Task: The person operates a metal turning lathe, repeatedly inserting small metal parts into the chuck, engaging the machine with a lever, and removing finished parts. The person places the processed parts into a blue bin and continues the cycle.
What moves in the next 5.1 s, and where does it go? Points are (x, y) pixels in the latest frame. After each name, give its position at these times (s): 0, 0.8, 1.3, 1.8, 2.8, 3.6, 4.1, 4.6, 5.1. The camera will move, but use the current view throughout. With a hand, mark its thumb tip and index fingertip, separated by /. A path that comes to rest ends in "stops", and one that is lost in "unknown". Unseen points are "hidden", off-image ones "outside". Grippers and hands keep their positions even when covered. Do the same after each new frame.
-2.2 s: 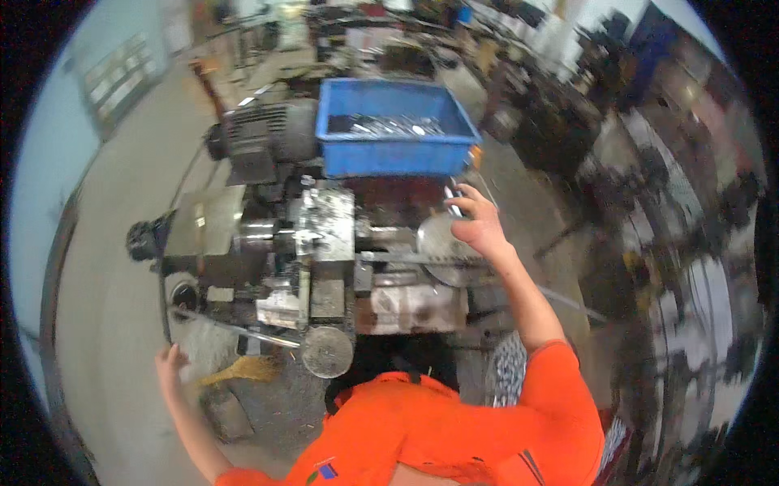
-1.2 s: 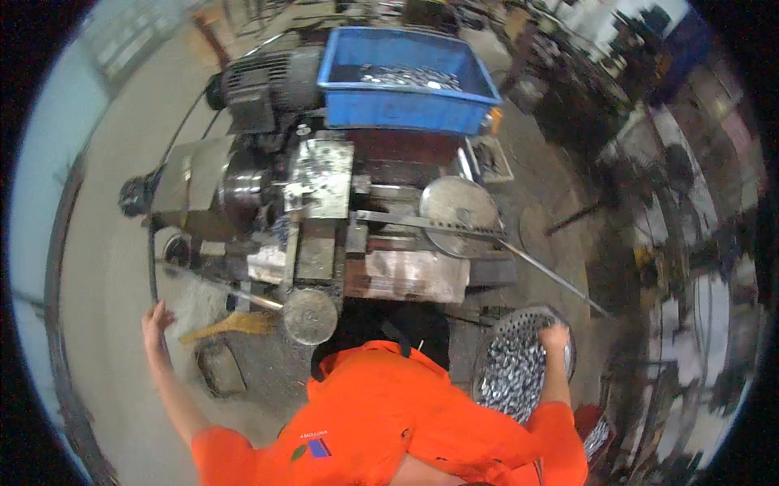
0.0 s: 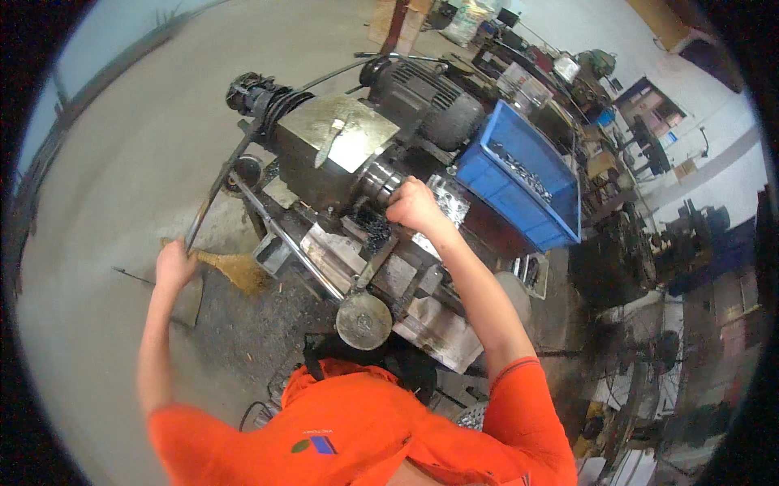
long curved metal lever: (204, 209) (183, 177) (201, 171) (201, 171) (201, 171) (201, 171) (201, 171) (201, 171) (205, 192)
long steel feed lever with disc: (543, 393) (543, 393) (534, 381) (517, 403) (478, 403) (537, 390) stops
steel tool block carriage: (446, 209) (446, 209) (426, 218) (424, 218) (431, 215) stops
left hand: (192, 253)/(183, 249) (155, 224)/(147, 211) (240, 258)/(234, 243) (248, 248)/(246, 238) (215, 298)/(213, 295) (277, 251)/(261, 246) (267, 261)/(261, 257) (175, 169)/(173, 163) (187, 252)/(173, 246)
right hand: (395, 210)/(394, 204) (451, 240)/(451, 223) (524, 386)/(532, 377) (509, 409)/(517, 406) (461, 419)/(465, 417) (508, 387)/(536, 376) (513, 380)/(535, 368) (441, 234)/(440, 212) (387, 212)/(393, 205)

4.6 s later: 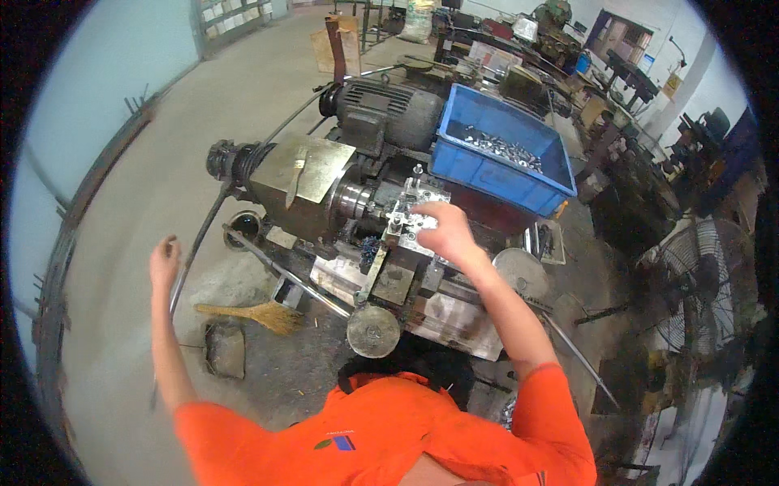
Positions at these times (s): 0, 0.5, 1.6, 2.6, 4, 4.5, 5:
long curved metal lever: (195, 245) (207, 256) (207, 231) (211, 221) (218, 244) (215, 257) (216, 255)
small shiny metal part: hidden hidden hidden hidden (490, 282) (379, 212) (381, 207)
left hand: (178, 243)/(175, 238) (208, 310)/(195, 309) (198, 271)/(199, 269) (202, 259)/(201, 259) (219, 290)/(208, 284) (215, 322)/(201, 314) (213, 305)/(204, 304)
right hand: (421, 232)/(415, 211) (370, 226)/(375, 218) (582, 374)/(585, 368) (534, 400)/(539, 403) (500, 305)/(489, 292) (382, 221)/(384, 215) (372, 214)/(380, 209)

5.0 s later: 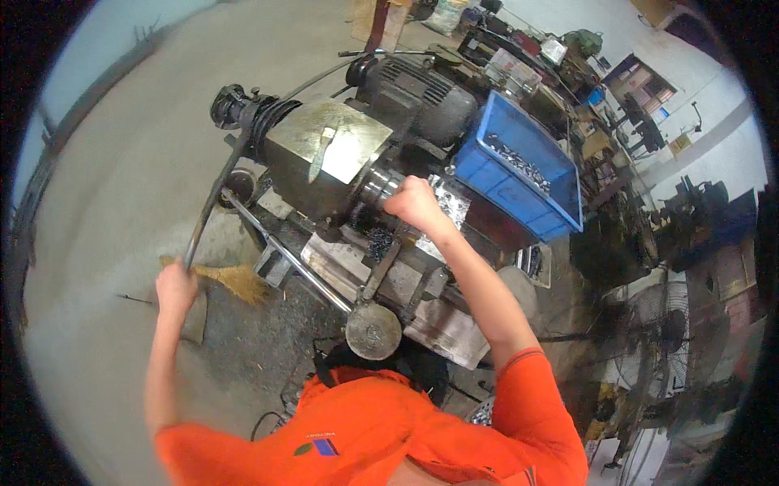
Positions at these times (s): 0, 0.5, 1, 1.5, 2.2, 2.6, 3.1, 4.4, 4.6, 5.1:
long curved metal lever: (204, 216) (169, 188) (183, 189) stops
long steel feed lever with disc: (552, 380) (552, 380) (552, 380) (546, 378) (485, 396) (483, 392) (528, 383) (536, 395) stops
steel tool block carriage: (448, 213) (448, 213) (448, 213) (426, 216) (432, 214) (430, 213) (430, 213) (437, 215) stops
left hand: (191, 273)/(182, 271) (137, 226)/(137, 222) (257, 276)/(256, 262) (241, 241)/(237, 233) (254, 207)/(252, 220) (251, 207)/(250, 224) (256, 210)/(253, 226) (256, 261)/(246, 254) (266, 274)/(262, 269) (144, 226)/(142, 228)
right hand: (392, 205)/(400, 201) (401, 208)/(402, 203) (518, 329)/(520, 321) (545, 390)/(551, 384) (469, 418)/(466, 418) (466, 419)/(464, 416) (530, 398)/(541, 388) (524, 389)/(539, 382) (522, 372)/(542, 357) (406, 216)/(403, 204)

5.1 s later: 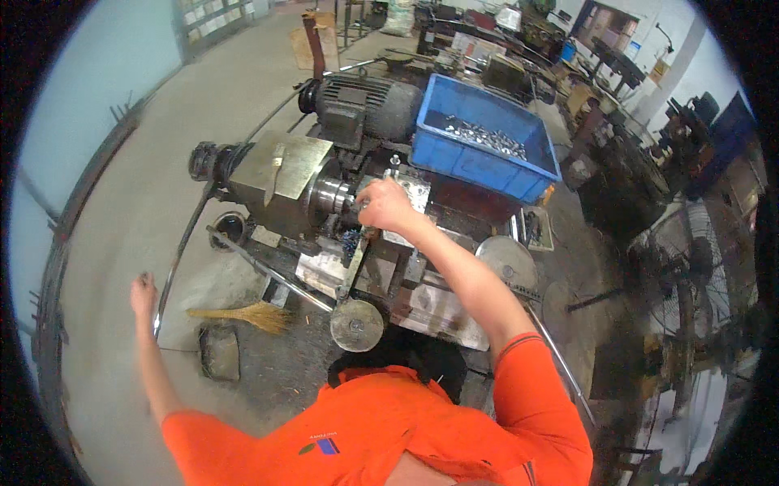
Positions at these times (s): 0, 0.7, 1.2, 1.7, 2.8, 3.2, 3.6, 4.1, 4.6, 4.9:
long curved metal lever: (181, 245) (212, 231) (214, 221) (202, 220) (213, 232) (209, 235) (205, 250) (201, 263) (193, 254) (178, 231)
small shiny metal part: (359, 203) (421, 170) hidden hidden hidden hidden hidden hidden hidden hidden
small shiny metal part: hidden hidden hidden hidden hidden (537, 368) (420, 228) (360, 201) hidden hidden
left hand: (160, 278)/(159, 280) (215, 269)/(211, 273) (208, 263)/(205, 265) (196, 257)/(194, 261) (213, 264)/(210, 270) (212, 267)/(210, 272) (208, 292)/(200, 292) (209, 315)/(199, 312) (179, 309)/(174, 306) (150, 284)/(148, 281)
right hand: (369, 216)/(366, 206) (422, 182)/(424, 169) (544, 269)/(546, 253) (573, 393)/(582, 383) (543, 398)/(549, 398) (542, 373)/(534, 370) (437, 257)/(421, 241) (362, 211)/(366, 209) (365, 194)/(373, 199) (368, 194)/(371, 193)

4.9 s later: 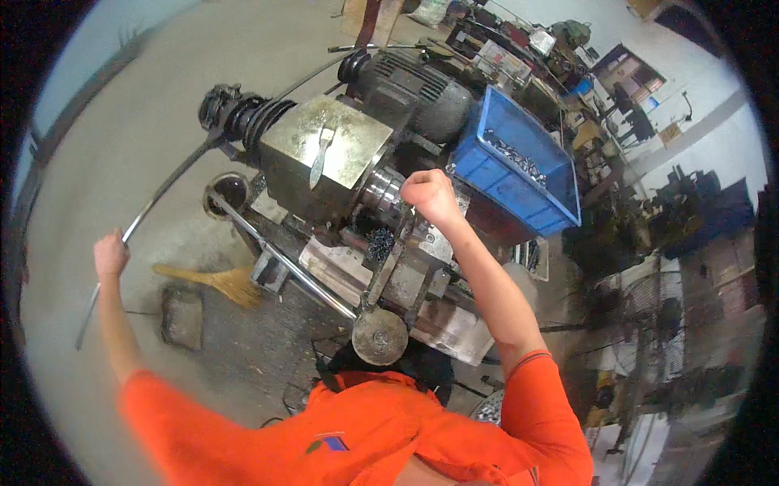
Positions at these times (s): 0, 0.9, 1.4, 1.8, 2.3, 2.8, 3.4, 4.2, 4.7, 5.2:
long curved metal lever: (164, 188) (179, 206) (179, 206) (179, 206) (179, 206) (179, 206) (179, 206) (179, 206) (210, 212) (206, 212)
long steel feed lever with disc: hidden (538, 375) (500, 393) (490, 387) (492, 387) (545, 374) stops
steel tool block carriage: (441, 231) (415, 210) (403, 203) (424, 210) (422, 209) (425, 214) (439, 213) stops
small shiny metal part: hidden (398, 201) (398, 201) (398, 201) (398, 201) (398, 201) (398, 201) hidden hidden (521, 160)
left hand: (118, 244)/(116, 240) (243, 261)/(240, 252) (243, 211)/(238, 223) (242, 215)/(238, 229) (238, 214)/(235, 236) (229, 218)/(234, 226) (262, 272)/(253, 273) (149, 222)/(144, 217) (187, 287)/(173, 288) (190, 275)/(180, 259)
right hand: (408, 194)/(408, 193) (535, 369)/(543, 359) (493, 416)/(494, 418) (469, 419)/(465, 421) (478, 418)/(477, 417) (533, 380)/(554, 369) (482, 386)/(486, 375) (390, 218)/(390, 206) (385, 217)/(390, 209) (506, 192)/(508, 171)

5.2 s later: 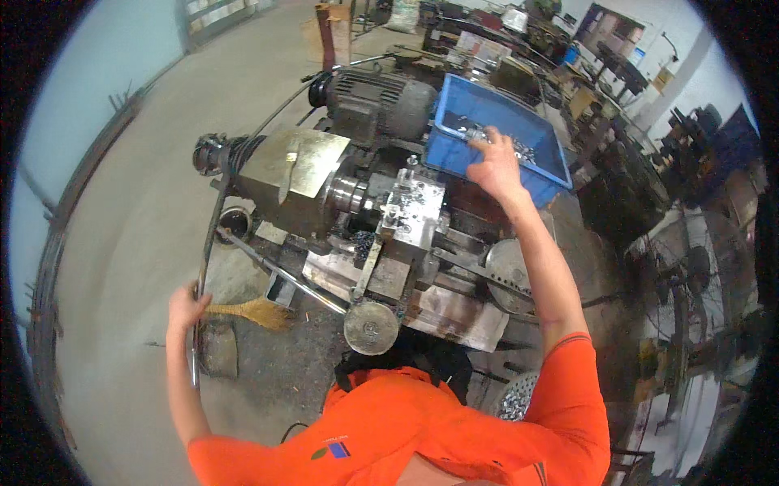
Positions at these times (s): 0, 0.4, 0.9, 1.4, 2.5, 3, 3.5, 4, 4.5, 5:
long curved metal lever: (208, 243) (212, 228) (198, 221) (197, 219) (219, 254) (219, 254) (201, 264) (166, 245) (183, 232) (183, 232)
small shiny metal part: hidden hidden hidden (531, 397) (431, 291) (377, 207) (375, 206) stops
left hand: (207, 301)/(197, 289) (202, 270)/(203, 269) (184, 257)/(186, 257) (185, 264)/(184, 262) (445, 286)/(430, 298) (264, 260)/(259, 242) (205, 315)/(193, 313) (141, 286)/(139, 285) (242, 292)/(236, 286) (251, 279)/(246, 274)
right hand: (471, 170)/(469, 150) (553, 292)/(554, 275) (532, 408)/(533, 404) (532, 397)/(533, 396) (446, 326)/(439, 306) (390, 227)/(385, 219) (372, 211)/(370, 206) (371, 210)/(377, 209) (479, 261)/(476, 247) (560, 351)/(565, 340)

